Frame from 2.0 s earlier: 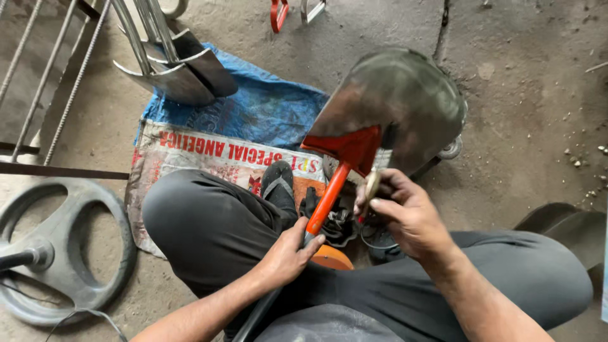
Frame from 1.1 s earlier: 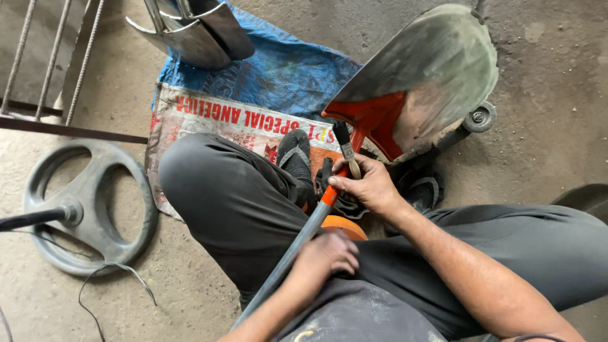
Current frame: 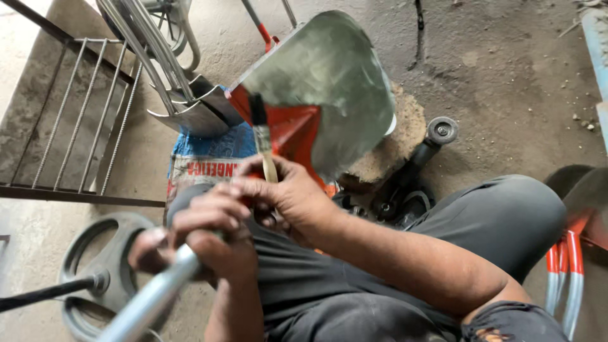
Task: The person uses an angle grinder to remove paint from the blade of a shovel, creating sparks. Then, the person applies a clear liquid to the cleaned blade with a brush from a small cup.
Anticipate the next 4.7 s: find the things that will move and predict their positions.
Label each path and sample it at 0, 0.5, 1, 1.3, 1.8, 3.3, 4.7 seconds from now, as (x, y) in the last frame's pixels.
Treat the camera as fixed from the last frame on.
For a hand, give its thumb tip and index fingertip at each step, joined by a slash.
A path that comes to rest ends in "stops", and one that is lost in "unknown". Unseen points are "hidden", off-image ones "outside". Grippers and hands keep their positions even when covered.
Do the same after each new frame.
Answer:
shovel with orange-trimmed steel blade and gray shaft: (261, 161) (243, 143) (233, 64) (233, 46) (235, 42) (241, 60) (227, 73)
small paintbrush with red-tipped cream handle: (267, 160) (454, 40) (409, 95) (394, 100) (380, 104) (371, 100) (385, 107)
left hand: (198, 236)/(163, 220) (215, 83)/(207, 90) (204, 10)/(200, 8) (199, 7)/(191, 6) (200, 4)/(191, 6) outside/(175, 3) (147, 8)/(162, 24)
right hand: (248, 178)/(248, 174) (448, 56)/(447, 56) (415, 101)/(419, 95) (402, 106)/(406, 99) (382, 103)/(386, 101) (381, 96)/(382, 95) (404, 97)/(405, 97)

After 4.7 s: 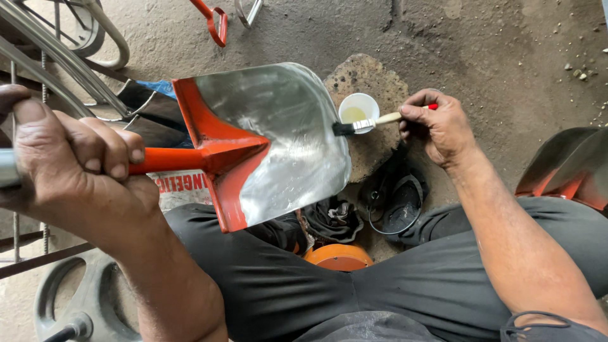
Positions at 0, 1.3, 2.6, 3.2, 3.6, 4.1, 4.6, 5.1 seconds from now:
shovel with orange-trimmed steel blade and gray shaft: (181, 160) (175, 155) (183, 152) (183, 150) (180, 149) (172, 150) (162, 150) (178, 151)
small paintbrush with red-tipped cream handle: (384, 120) (364, 145) (321, 148) (327, 179) (333, 176) (333, 154) (334, 163) (349, 143)
left hand: (31, 120)/(65, 130) (41, 125)/(34, 130) (101, 123)/(89, 127) (98, 123)/(88, 125) (96, 123)/(88, 125) (68, 119)/(63, 125) (53, 124)/(43, 126) (60, 122)/(43, 125)
right hand: (406, 106)/(407, 106) (376, 153)/(379, 153) (333, 164)/(336, 160) (338, 178)/(341, 174) (343, 177)/(347, 173) (346, 159)/(353, 157) (349, 166)/(358, 163) (359, 150)/(367, 148)

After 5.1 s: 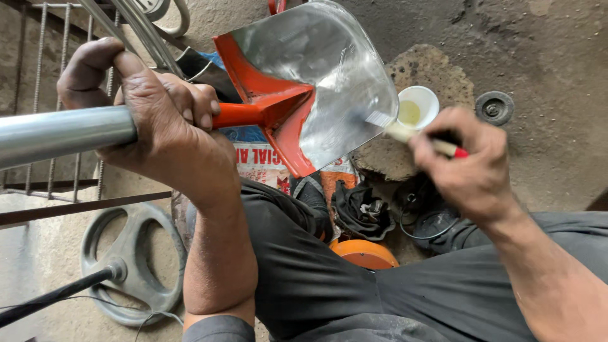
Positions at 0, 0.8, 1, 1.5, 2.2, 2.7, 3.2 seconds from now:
shovel with orange-trimmed steel blade and gray shaft: (237, 114) (255, 112) (254, 111) (236, 106) (237, 115) (247, 126) (253, 140)
small paintbrush with red-tipped cream handle: (404, 133) (436, 107) (386, 160) (429, 130) (391, 160) (391, 128) (378, 128)
left hand: (135, 66)/(119, 67) (124, 97)/(129, 86) (119, 99)/(126, 86) (113, 90)/(122, 83) (122, 78)/(118, 85) (148, 75)/(143, 81) (175, 71)/(171, 75)
right hand: (413, 141)/(423, 141) (439, 128)/(447, 125) (416, 169)/(422, 164) (434, 149)/(443, 150) (412, 180)/(415, 169) (409, 136)/(412, 135) (396, 134)/(399, 131)

